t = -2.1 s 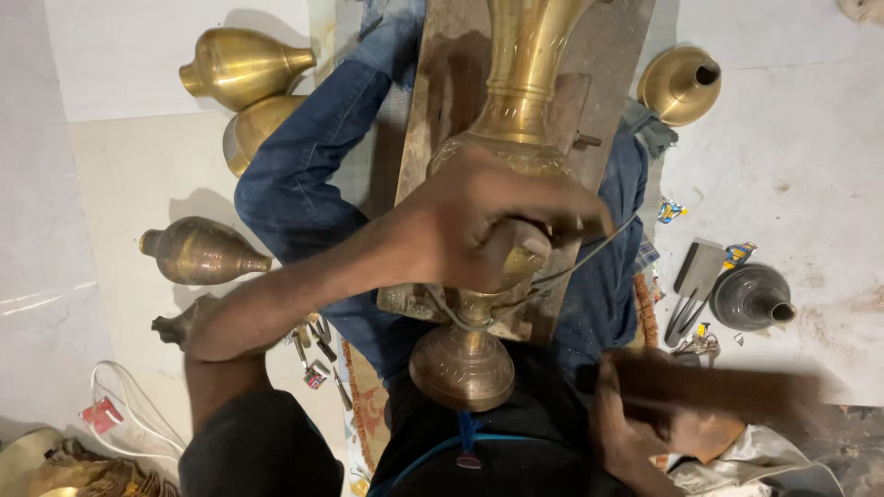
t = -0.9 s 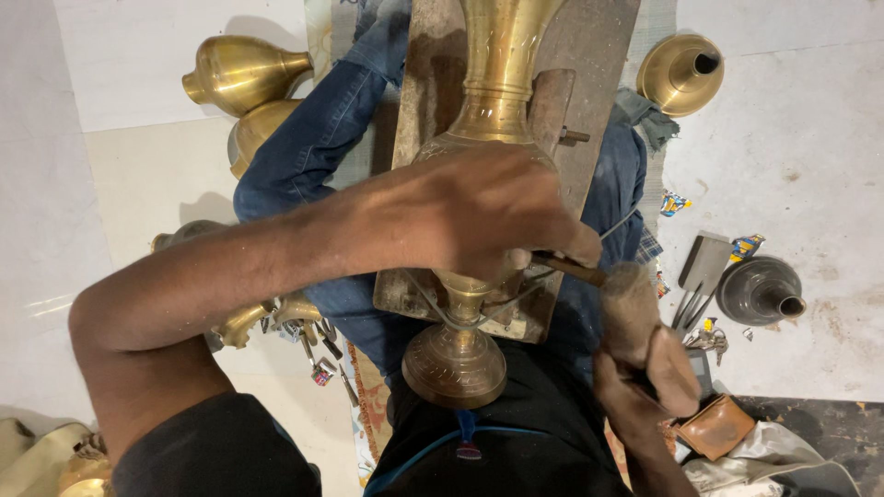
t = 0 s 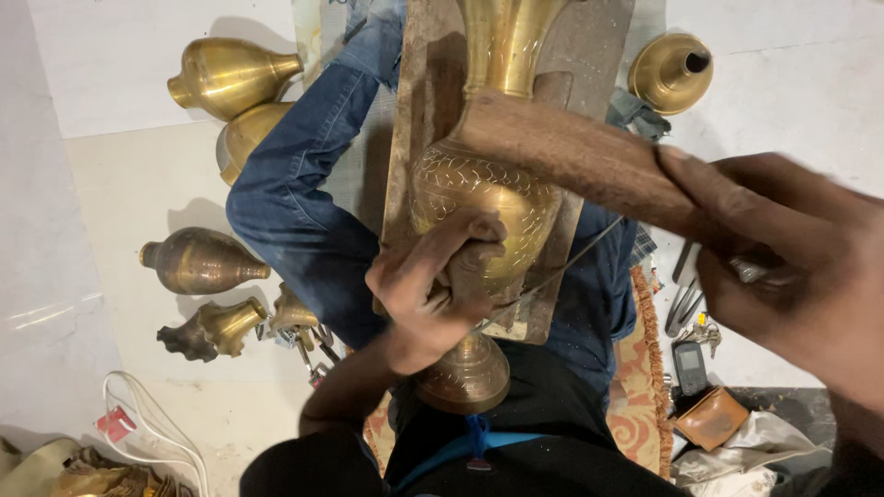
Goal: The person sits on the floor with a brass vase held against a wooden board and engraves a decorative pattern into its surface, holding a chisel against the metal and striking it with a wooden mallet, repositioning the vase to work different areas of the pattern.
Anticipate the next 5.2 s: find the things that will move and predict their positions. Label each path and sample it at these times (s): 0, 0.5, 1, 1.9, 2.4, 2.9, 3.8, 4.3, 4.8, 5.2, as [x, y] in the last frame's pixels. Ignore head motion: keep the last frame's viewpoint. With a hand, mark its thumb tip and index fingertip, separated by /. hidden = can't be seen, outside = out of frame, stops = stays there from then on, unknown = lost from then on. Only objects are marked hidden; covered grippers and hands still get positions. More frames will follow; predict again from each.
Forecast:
wooden mallet stick: [601, 166] [565, 239] [605, 161] [629, 279] [604, 284] [757, 282] [581, 175] [513, 243] [543, 155] [660, 162]
small metal chisel: [483, 231] [498, 225] [512, 221] [562, 235] [574, 259] [577, 246] hidden hidden hidden [533, 220]
left hand: [467, 236]/[479, 210] [468, 270]/[456, 239] [493, 271]/[498, 220] [500, 232]/[560, 226] [519, 225]/[596, 232] [519, 222]/[581, 224] [456, 240]/[468, 212] [458, 261]/[436, 247] [498, 272]/[485, 224] [492, 275]/[520, 208]
right hand: [723, 264]/[687, 171] [682, 265]/[653, 177] [734, 263]/[698, 181] [631, 341]/[663, 287] [597, 342]/[623, 303] [641, 321]/[660, 316] [727, 233]/[650, 168] [674, 261]/[590, 225] [699, 249]/[638, 161] [690, 239]/[684, 168]

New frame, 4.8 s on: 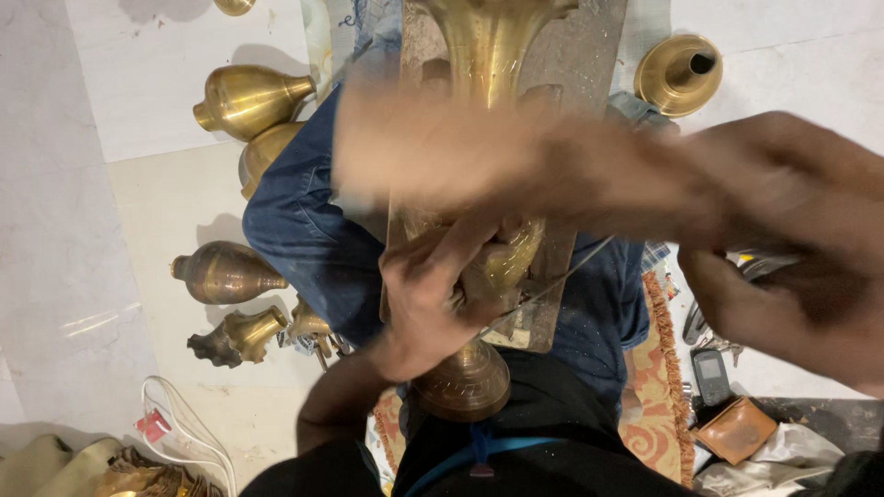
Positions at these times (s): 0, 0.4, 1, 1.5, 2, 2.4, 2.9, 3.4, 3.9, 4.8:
wooden mallet stick: [539, 166] [659, 168] [605, 260] [626, 317] [662, 298] [647, 206] [601, 190] [618, 157] [727, 80] [468, 171]
small metal chisel: hidden [534, 229] [566, 244] [571, 278] [586, 253] [569, 238] [549, 221] [531, 205] [534, 209] [542, 205]
left hand: [501, 281]/[486, 234] [496, 284]/[520, 217] [519, 212]/[583, 225] [560, 227]/[607, 252] [529, 214]/[584, 227] [481, 255]/[544, 203] [475, 250]/[481, 220] [492, 229]/[514, 187] [489, 249]/[515, 206] [487, 252]/[480, 212]
right hand: [702, 256]/[631, 169] [695, 245]/[682, 174] [581, 321]/[617, 268] [595, 336]/[637, 322] [640, 327]/[659, 325] [731, 285]/[719, 193] [785, 244]/[694, 189] [748, 239]/[684, 120] [777, 233]/[718, 121] [661, 215]/[544, 124]

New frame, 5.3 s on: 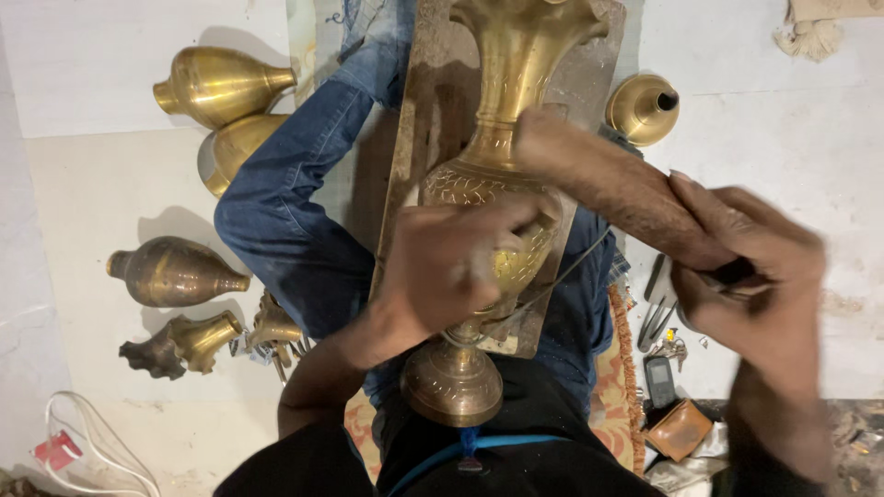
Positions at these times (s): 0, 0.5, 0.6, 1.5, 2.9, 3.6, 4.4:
wooden mallet stick: [628, 196] [615, 143] [556, 177] [645, 285] [681, 390] [739, 291] [786, 179]
small metal chisel: [539, 214] [523, 216] [530, 216] [594, 215] [607, 310] [621, 245] [541, 181]
left hand: [507, 243]/[537, 204] [495, 267]/[513, 201] [488, 271]/[509, 212] [531, 214]/[605, 191] [590, 264]/[639, 306] [552, 220]/[632, 232] [499, 215]/[533, 167]
right hand: [693, 281]/[689, 191] [699, 236]/[690, 128] [708, 222]/[642, 153] [588, 328]/[605, 311] [629, 362]/[654, 371] [702, 349]/[733, 313] [810, 250]/[813, 201]

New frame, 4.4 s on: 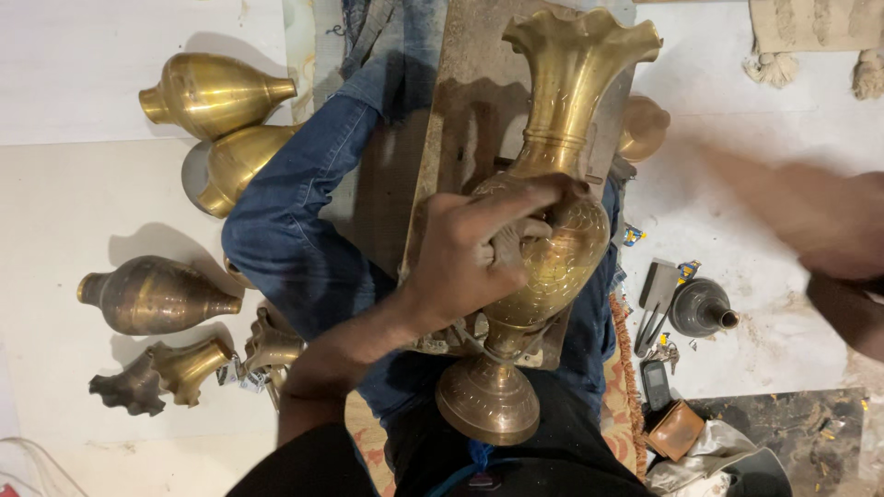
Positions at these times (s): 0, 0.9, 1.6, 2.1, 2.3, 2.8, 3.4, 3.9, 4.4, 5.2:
wooden mallet stick: [767, 193] [779, 359] [747, 384] [832, 300] [848, 202] [673, 153] [785, 276] [738, 394] [824, 322] [620, 172]
small metal chisel: [569, 196] [628, 278] [623, 299] [607, 247] [572, 225] [537, 203] [633, 238] [620, 293] [609, 251] [512, 229]
left hand: [524, 230]/[563, 183] [595, 233]/[657, 265] [586, 259]/[657, 284] [555, 238]/[611, 236] [543, 239]/[582, 209] [521, 220]/[546, 195] [574, 224]/[648, 221] [595, 264]/[647, 280] [555, 246]/[614, 236] [496, 247]/[504, 216]
right hand: [793, 258]/[789, 213] [682, 352]/[712, 342] [652, 365]/[676, 362] [755, 348]/[774, 324] [764, 314]/[777, 281] [716, 219]/[722, 166] [740, 339]/[756, 306] [687, 378]/[726, 351] [751, 349]/[786, 294] [723, 217]/[702, 125]

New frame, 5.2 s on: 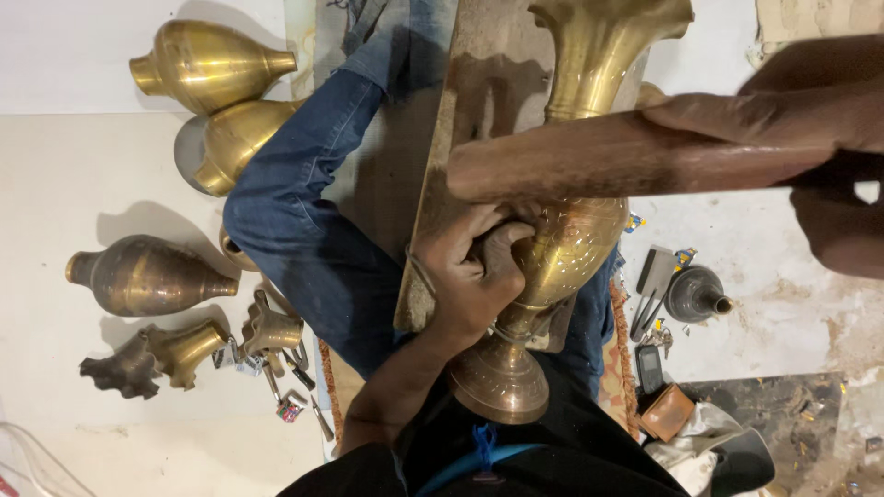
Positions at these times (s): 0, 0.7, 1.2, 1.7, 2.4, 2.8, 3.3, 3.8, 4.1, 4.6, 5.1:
wooden mallet stick: [628, 156] [741, 219] [773, 261] [754, 290] [711, 86] [603, 105] [665, 72] [746, 136] [731, 227] [797, 376] [707, 221]
small metal chisel: [519, 211] [603, 204] [594, 219] [586, 242] [544, 197] [519, 198] [547, 191] [567, 212] [575, 225] [603, 281] [559, 229]
left hand: [502, 229]/[512, 198] [561, 214]/[613, 189] [535, 215]/[599, 205] [536, 219]/[613, 227] [507, 208]/[537, 177] [495, 213]/[520, 181] [521, 207]/[549, 170] [528, 246]/[561, 198] [536, 240]/[585, 211] [548, 244]/[606, 257] [525, 250]/[558, 211]
right hand: [730, 202]/[714, 109] [744, 311]/[754, 265] [720, 320]/[751, 288] [717, 317]/[735, 295] [746, 219]/[715, 171] [753, 177]/[686, 132] [719, 184]/[709, 82] [745, 257]/[760, 226] [738, 307]/[767, 277] [721, 340]/[754, 339] [754, 296]/[767, 274]

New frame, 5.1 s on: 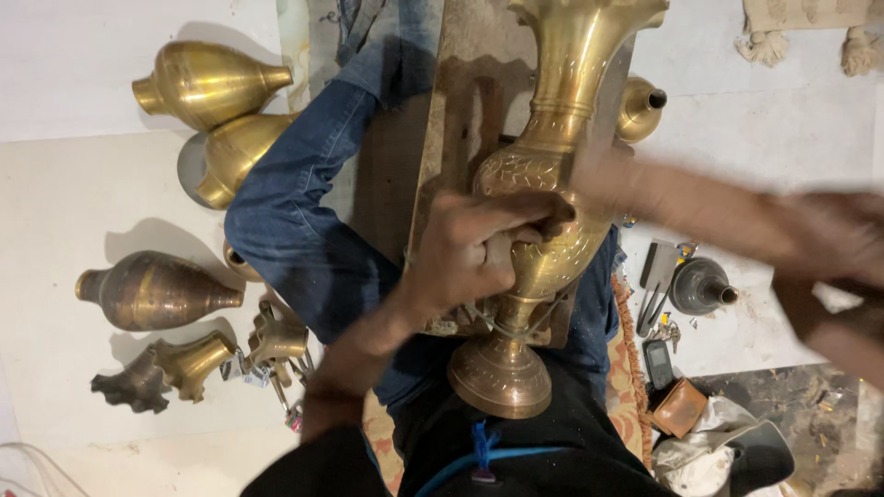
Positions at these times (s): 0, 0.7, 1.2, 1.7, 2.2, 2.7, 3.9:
wooden mallet stick: [704, 210] [606, 170] [576, 119] [640, 227] [720, 252] [606, 163] [579, 197]
small metal chisel: [555, 225] [520, 222] [527, 217] [540, 247] [562, 244] [514, 234] [517, 243]
left hand: [523, 248]/[553, 206] [503, 241]/[513, 216] [500, 238]/[521, 209] [528, 254]/[576, 226] [527, 262]/[575, 232] [489, 247]/[501, 230] [493, 256]/[505, 235]
right hand: [757, 283]/[768, 259] [725, 179]/[659, 105] [742, 183]/[664, 155] [741, 285]/[750, 215] [686, 317]/[708, 262] [739, 225]/[686, 176] [740, 251]/[657, 198]

